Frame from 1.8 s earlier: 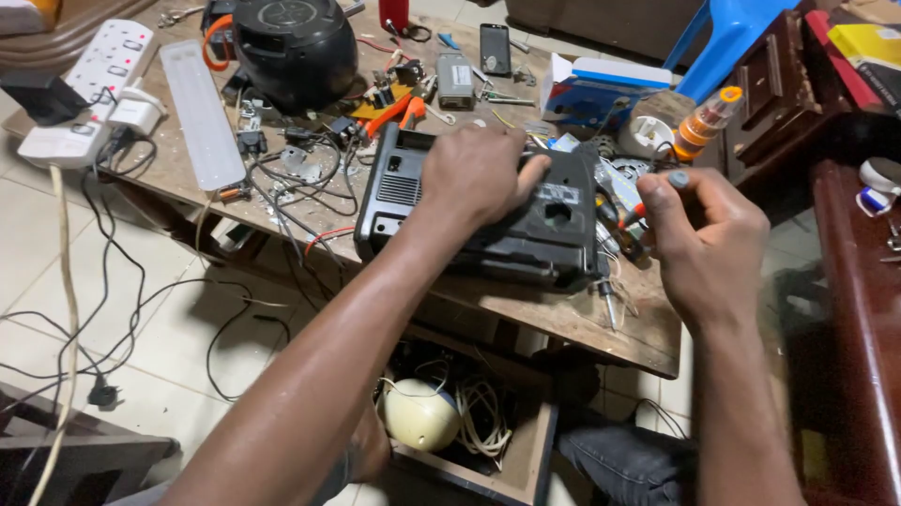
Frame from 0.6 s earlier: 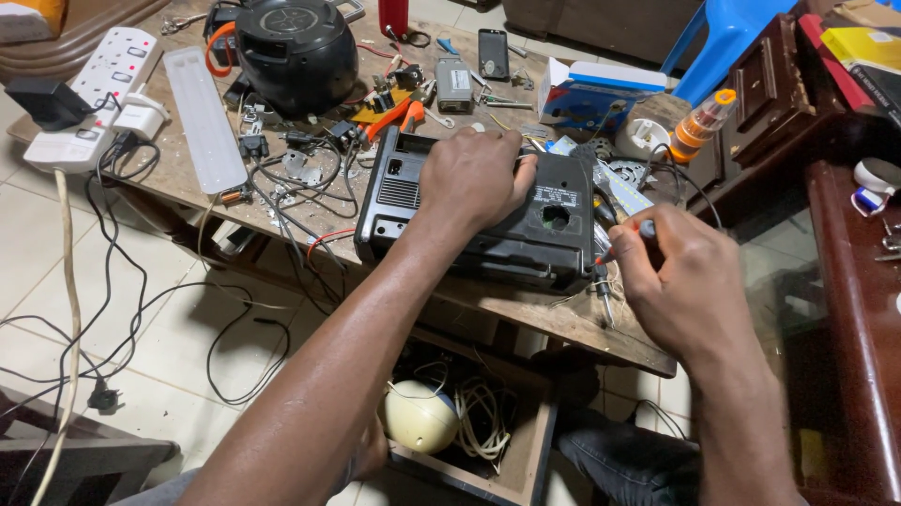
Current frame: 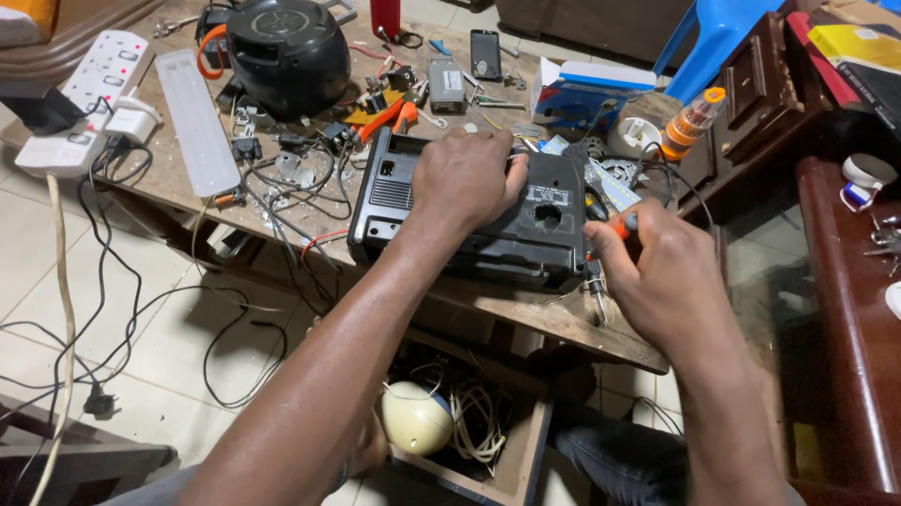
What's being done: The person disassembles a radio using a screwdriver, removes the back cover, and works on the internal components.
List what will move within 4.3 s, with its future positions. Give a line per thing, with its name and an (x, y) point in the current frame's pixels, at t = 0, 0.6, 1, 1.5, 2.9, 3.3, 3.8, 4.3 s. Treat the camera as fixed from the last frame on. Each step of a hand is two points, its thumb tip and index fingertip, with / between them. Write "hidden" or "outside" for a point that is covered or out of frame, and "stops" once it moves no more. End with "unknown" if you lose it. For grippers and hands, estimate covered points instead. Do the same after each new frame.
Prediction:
left hand: (526, 154)/(499, 144) (513, 190)/(508, 177) (583, 262)/(590, 252) (600, 259)/(598, 244) (597, 251)/(606, 238) (606, 255)/(602, 243) (605, 250)/(587, 256) (603, 260)/(612, 243)
right hand: (593, 229)/(625, 255) (589, 242)/(643, 257) (587, 245)/(620, 253) (602, 240)/(614, 237) (599, 220)/(633, 226) (601, 236)/(624, 231) (598, 234)/(623, 216) (615, 252)/(614, 231)

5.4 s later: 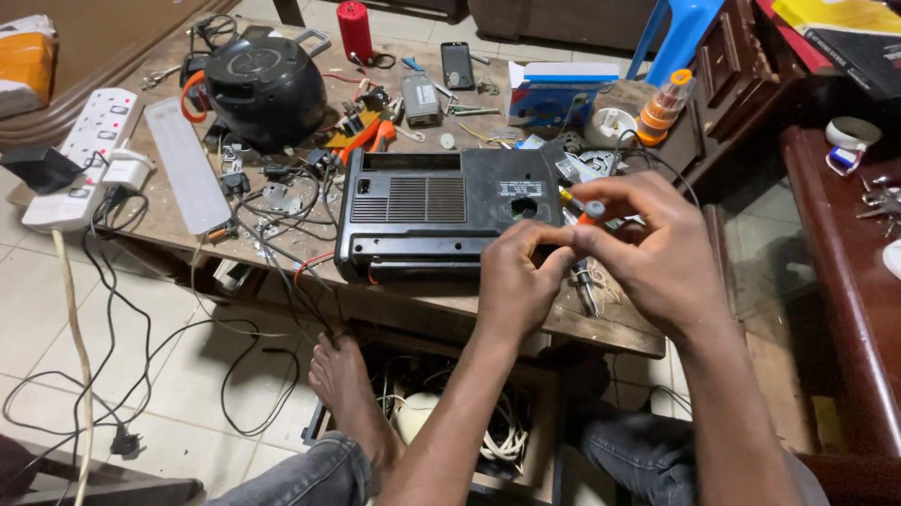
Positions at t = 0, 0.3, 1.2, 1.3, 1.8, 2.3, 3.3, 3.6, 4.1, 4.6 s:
orange screwdriver with grey cap: (587, 218) (590, 208) (590, 224) (604, 224) (585, 216) (581, 214) (600, 242) (595, 242) (589, 248) (641, 190)
left hand: (574, 249)/(574, 240) (574, 248)/(566, 244) (581, 249)/(583, 238) (582, 249)/(574, 249) (575, 244)/(580, 222) (573, 243)/(574, 232) (550, 256)/(547, 196) (555, 259)/(555, 178) (561, 259)/(559, 217) (397, 196)/(338, 193)
right hand: (572, 227)/(573, 195) (582, 217)/(586, 200) (605, 229)/(578, 207) (585, 232)/(588, 209) (606, 224)/(572, 194) (590, 218)/(573, 194) (555, 269)/(569, 199) (576, 276)/(575, 211) (565, 293)/(576, 231) (611, 186)/(592, 201)

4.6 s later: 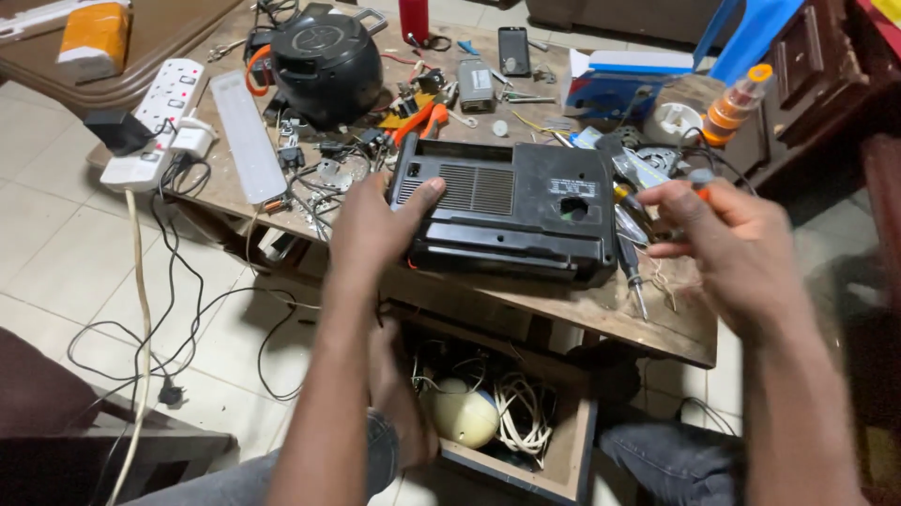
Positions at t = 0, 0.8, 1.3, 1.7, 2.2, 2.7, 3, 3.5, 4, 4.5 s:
black portable radio: (503, 208) (499, 211) (501, 215) (519, 213) (521, 214) (522, 216) (520, 212) (514, 214) (515, 223) (523, 221)
orange screwdriver with grey cap: (700, 191) (523, 210) (498, 187) (404, 195) (395, 225) (404, 225) (400, 223) (405, 170) (437, 114) (628, 84)
left hand: (441, 180)/(381, 174) (426, 195)/(383, 193) (369, 213)/(380, 198) (376, 220)/(387, 204) (383, 220)/(384, 204) (384, 221)/(385, 205) (381, 219)/(383, 205) (382, 219)/(383, 204) (383, 145)/(397, 165) (406, 161)/(396, 150)
right hand: (667, 185)/(643, 199) (508, 210)/(508, 211) (484, 199)/(486, 197) (395, 209)/(406, 200) (398, 235)/(388, 223) (404, 240)/(400, 222) (406, 238)/(392, 224) (404, 182)/(397, 163) (431, 123)/(443, 131) (618, 86)/(622, 94)

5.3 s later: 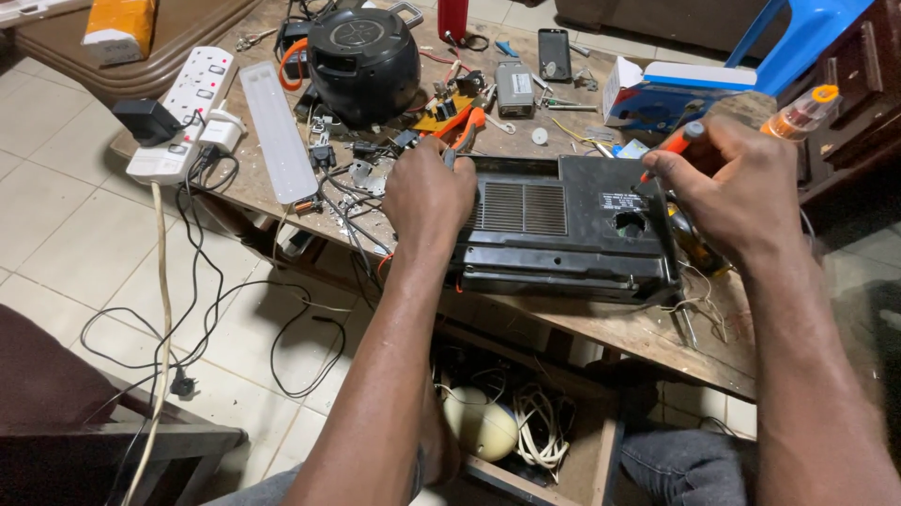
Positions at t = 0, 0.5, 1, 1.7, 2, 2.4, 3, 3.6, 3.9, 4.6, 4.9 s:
orange screwdriver with grey cap: (672, 146) (671, 147) (682, 179) (663, 146) (674, 153) (697, 155) (697, 158) (694, 147) (690, 147) (697, 153) (700, 156)
left hand: (458, 163)/(443, 154) (456, 164)/(446, 157) (453, 161)/(447, 145) (460, 173)/(452, 164) (655, 181)/(638, 139) (677, 179)/(662, 188) (588, 84)/(608, 90) (660, 173)/(679, 152) (656, 176)/(666, 168) (670, 181)/(651, 167) (610, 164)/(568, 166)
right hand: (652, 156)/(683, 167) (651, 155)/(682, 169) (645, 179)/(697, 194) (645, 153)/(662, 148) (673, 171)/(685, 105) (685, 145)/(708, 119) (673, 158)/(703, 156) (674, 157)/(678, 130) (666, 149)/(692, 143) (685, 158)/(692, 130) (682, 159)/(685, 121)

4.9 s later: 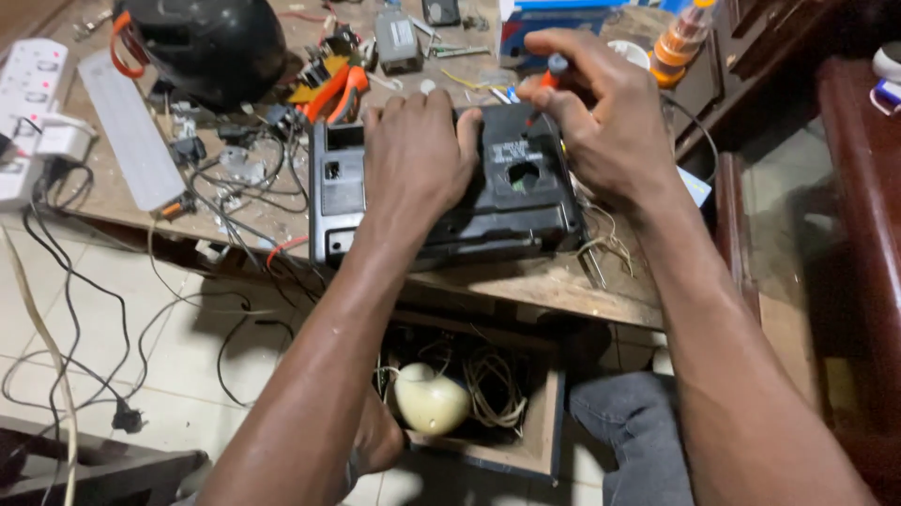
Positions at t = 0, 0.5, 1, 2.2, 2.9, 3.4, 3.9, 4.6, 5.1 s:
black portable radio: (445, 183) (449, 181) (447, 179) (380, 155) (377, 155) (376, 155) (365, 186) (353, 198) (384, 191)
orange screwdriver with grey cap: (548, 82) (580, 84) (578, 157) (558, 177) (574, 210) (569, 196) (563, 181) (532, 169) (556, 169)
left hand: (479, 107)/(446, 116) (472, 106)/(454, 121) (521, 164)/(471, 101) (446, 232)/(334, 137) (431, 179)/(387, 192) (434, 185)/(396, 203) (433, 232)/(391, 209) (348, 248)/(346, 263) (361, 246)/(314, 253)
right hand: (529, 88)/(526, 45) (576, 82)/(574, 47) (566, 135)/(563, 134) (525, 224)/(486, 133) (529, 163)/(507, 154) (521, 145)/(509, 147) (491, 193)/(492, 153) (480, 174)/(489, 161) (499, 181)/(523, 161)

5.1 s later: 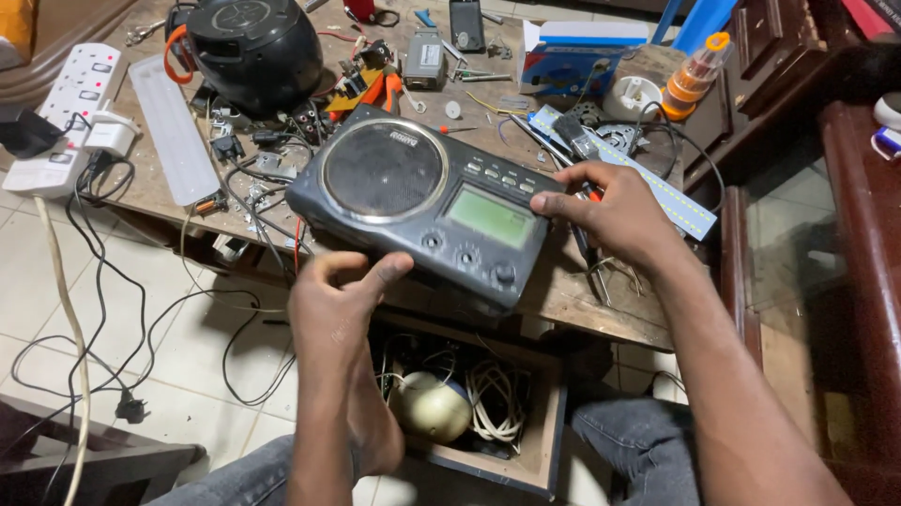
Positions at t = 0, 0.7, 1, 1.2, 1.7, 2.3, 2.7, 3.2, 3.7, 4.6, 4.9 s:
black portable radio: (425, 204) (428, 199) (432, 195) (433, 195) (447, 187) (462, 190) (450, 204) (449, 197) (456, 190) (434, 183) (437, 183)
orange screwdriver with grey cap: (593, 194) (593, 194) (611, 205) (605, 203) (607, 199) (623, 176) (613, 165) (592, 176) (598, 169) (457, 252) (459, 257)
left hand: (406, 253)/(357, 257) (562, 223)/(547, 171) (567, 221)/(554, 171) (569, 225)/(555, 173) (405, 136)/(361, 111) (361, 191)/(330, 179) (345, 219)/(323, 211) (413, 317)/(308, 174) (410, 315)/(325, 173) (390, 303)/(303, 177) (396, 304)/(304, 180)
right hand: (538, 201)/(559, 185) (561, 202)/(559, 181) (566, 218)/(559, 177) (561, 215)/(556, 179) (572, 212)/(564, 182) (586, 160)/(590, 150) (565, 165)/(582, 144) (577, 189)/(553, 156) (582, 184)/(563, 139) (411, 282)/(404, 224) (398, 277)/(412, 225)

